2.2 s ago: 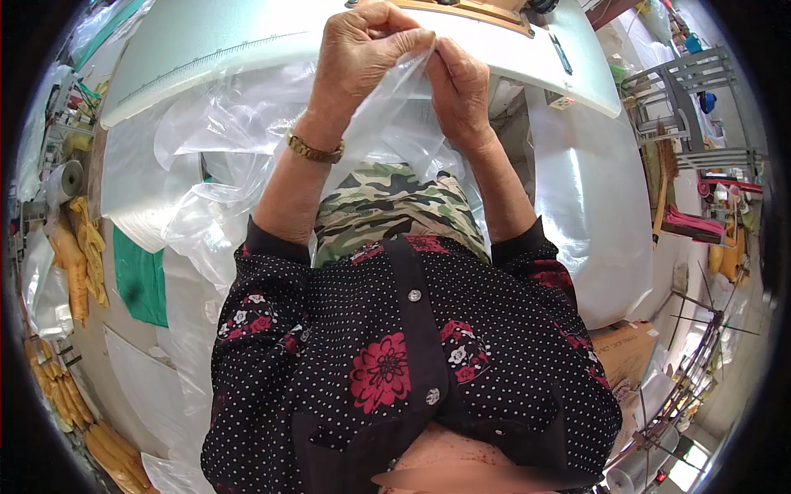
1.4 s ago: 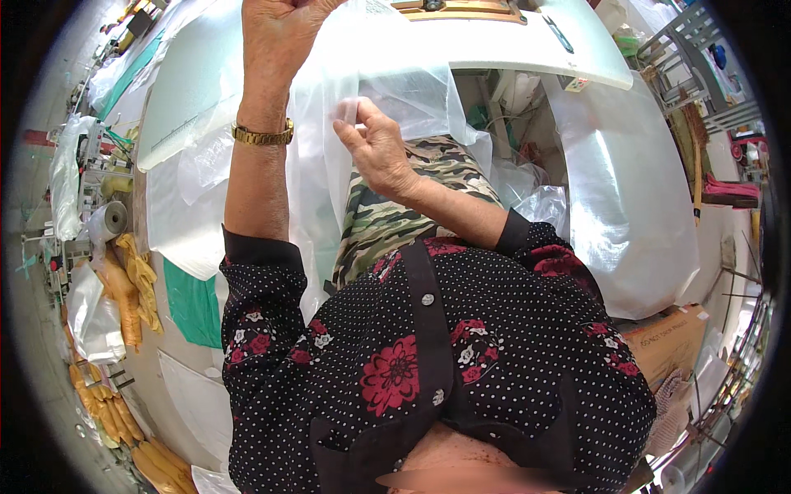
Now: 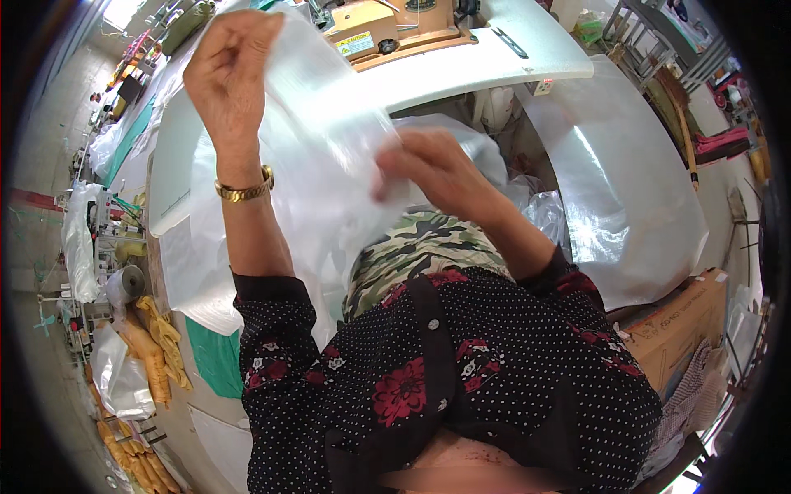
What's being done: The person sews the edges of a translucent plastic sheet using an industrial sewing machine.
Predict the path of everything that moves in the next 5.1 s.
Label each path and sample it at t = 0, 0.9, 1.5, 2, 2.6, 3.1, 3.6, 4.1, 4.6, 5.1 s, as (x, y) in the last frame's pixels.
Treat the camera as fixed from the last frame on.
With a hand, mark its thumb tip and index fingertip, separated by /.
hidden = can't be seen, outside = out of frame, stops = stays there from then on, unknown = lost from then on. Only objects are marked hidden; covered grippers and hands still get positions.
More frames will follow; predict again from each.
translucent plastic sheet: (324, 167) (391, 199) (387, 201) (382, 202) (375, 187) (356, 178) (314, 142) (329, 121) (326, 127) (324, 126)
left hand: (283, 25)/(274, 23) (404, 98)/(402, 103) (409, 91)/(403, 110) (403, 89)/(405, 101) (386, 77)/(389, 91) (369, 53)/(374, 61) (299, 7)/(303, 17) (322, 20)/(323, 29) (313, 45)/(310, 52) (312, 36)/(312, 42)
right hand: (382, 159)/(381, 174) (405, 118)/(402, 152) (421, 127)/(419, 104) (425, 145)/(418, 105) (394, 97)/(391, 117) (391, 83)/(380, 58) (355, 31)/(345, 23) (337, 41)/(319, 28) (338, 42)/(334, 36) (335, 44)/(329, 35)

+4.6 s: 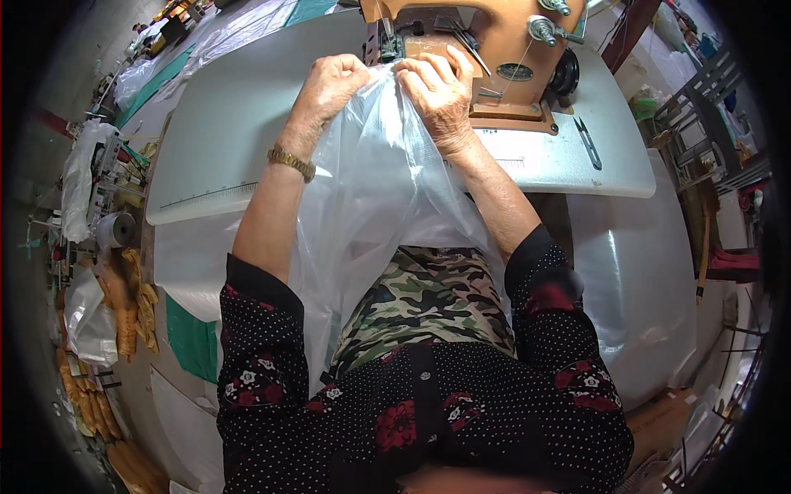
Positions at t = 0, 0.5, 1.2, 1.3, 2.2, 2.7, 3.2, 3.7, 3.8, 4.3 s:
translucent plastic sheet: (361, 185) (359, 180) (353, 176) (353, 175) (333, 196) (282, 229) (213, 286) (237, 276) (248, 278) (252, 278)
left hand: (371, 75)/(365, 83) (371, 61)/(369, 68) (370, 59)/(368, 66) (370, 58)/(368, 65) (368, 115)/(371, 75) (306, 324)/(273, 319) (197, 277)/(185, 258) (330, 294)/(312, 267) (363, 293)/(341, 267) (340, 291)/(339, 287)
right hand: (401, 84)/(399, 76) (397, 83)/(394, 71) (396, 84)/(394, 77) (396, 84)/(394, 77) (400, 80)/(399, 66) (405, 69)/(403, 50) (460, 99)/(446, 76) (450, 232)/(468, 204) (461, 240)/(475, 209) (488, 275)/(488, 271)

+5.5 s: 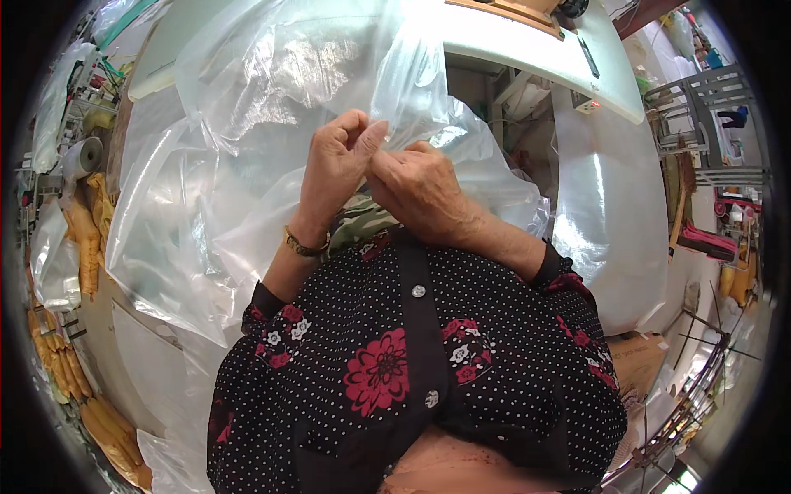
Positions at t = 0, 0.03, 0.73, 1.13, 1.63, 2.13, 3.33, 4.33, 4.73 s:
translucent plastic sheet: (260, 148) (261, 148) (187, 60) (208, 87) (232, 125) (233, 158) (234, 177) (281, 74) (280, 70)
left hand: (379, 127)/(378, 139) (377, 128)/(376, 139) (348, 50)/(361, 35) (317, 138)/(321, 126) (342, 137)/(345, 125) (341, 133)/(344, 122) (346, 125)/(352, 103) (399, 135)/(409, 121) (401, 136)/(410, 123)
right hand: (372, 178)/(385, 177) (372, 181)/(385, 177) (254, 85)/(257, 55) (260, 95)/(257, 62) (296, 136)/(284, 118) (356, 71)/(355, 64) (376, 69)/(374, 62) (408, 3)/outside outside

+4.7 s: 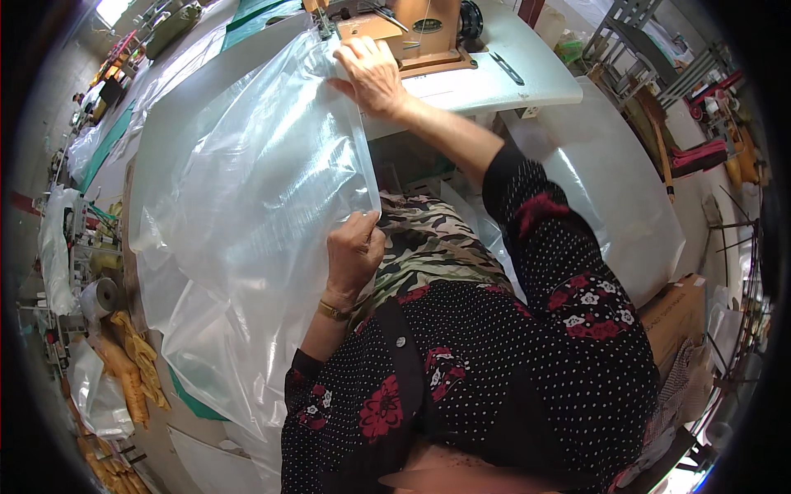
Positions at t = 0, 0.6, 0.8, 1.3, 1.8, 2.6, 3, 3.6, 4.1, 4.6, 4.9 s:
translucent plastic sheet: (253, 210) (258, 166) (245, 164) (246, 204) (258, 246) (251, 256) (252, 257) (266, 268) (267, 280) (269, 294) (271, 304)
left hand: (374, 230)/(377, 216) (356, 157)/(358, 147) (339, 121)/(340, 116) (346, 116)/(322, 90) (328, 254)/(306, 239) (318, 306)/(306, 301) (323, 318)/(310, 312) (295, 344)/(289, 340) (357, 293)/(354, 286) (352, 282)/(351, 286) (352, 287)/(350, 288)
right hand: (326, 83)/(332, 62) (331, 94)/(349, 92) (334, 87)/(349, 85) (344, 80)/(345, 83) (374, 197)/(384, 181) (348, 244)/(343, 210) (333, 286)/(318, 282) (357, 321)/(354, 327) (371, 342)/(370, 326) (375, 283)/(385, 255) (379, 267)/(383, 262)

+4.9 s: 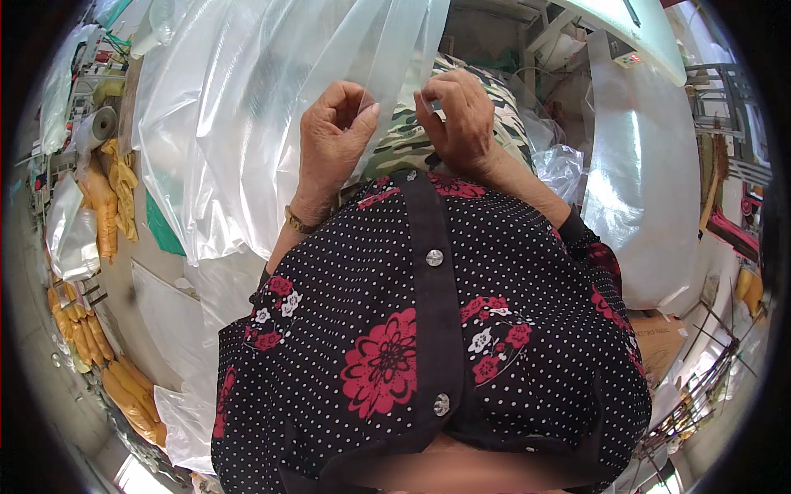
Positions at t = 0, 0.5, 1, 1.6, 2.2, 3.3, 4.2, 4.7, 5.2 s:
translucent plastic sheet: (266, 99) (255, 114) (251, 81) outside (264, 85) (259, 117) (258, 68) (266, 22) (279, 6)
left hand: (375, 109)/(372, 108) (373, 113)/(374, 94) (337, 69)/(345, 79) (378, 89)/(371, 89) (392, 81)/(391, 85) (383, 93)/(373, 63) (368, 84)/(370, 50) (351, 87)/(367, 58) (368, 100)/(383, 65)
right hand: (418, 98)/(427, 91) (381, 107)/(379, 96) (370, 102)/(362, 83) (235, 34)/outside (416, 57)/(405, 51) (403, 75)/(390, 73) (374, 49)/(383, 37) (398, 11)/outside outside

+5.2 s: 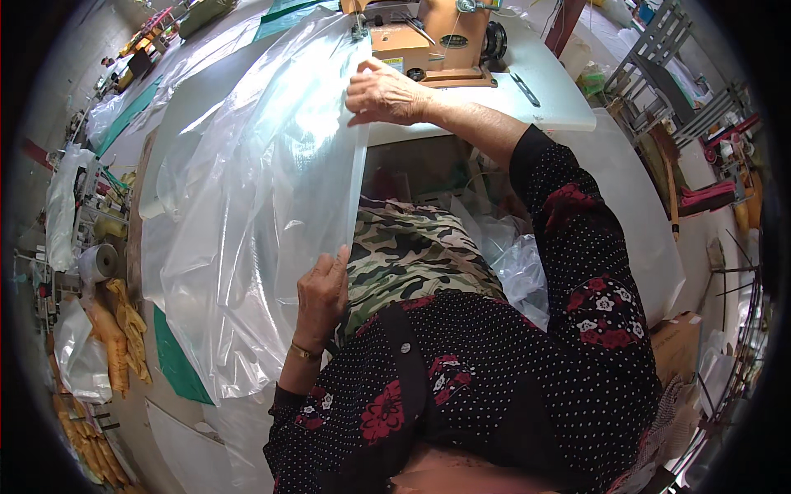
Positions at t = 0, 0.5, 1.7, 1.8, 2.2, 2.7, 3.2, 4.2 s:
translucent plastic sheet: (260, 204) (268, 196) (251, 161) (245, 165) (245, 169) (243, 172) (246, 160) (243, 145)
left hand: (344, 272)/(347, 244) (369, 269)/(375, 242) (360, 90)/(360, 89) (360, 82)/(359, 82) (356, 91)/(354, 87) (360, 102)/(358, 103) (358, 111)/(355, 100) (352, 94)/(354, 84)
right hand: (355, 129)/(365, 111) (358, 99)/(364, 106) (359, 69)/(352, 81) (360, 67)/(352, 78) (372, 68)/(361, 50) (365, 68)/(356, 53) (364, 65)/(359, 56) (364, 73)/(359, 63)

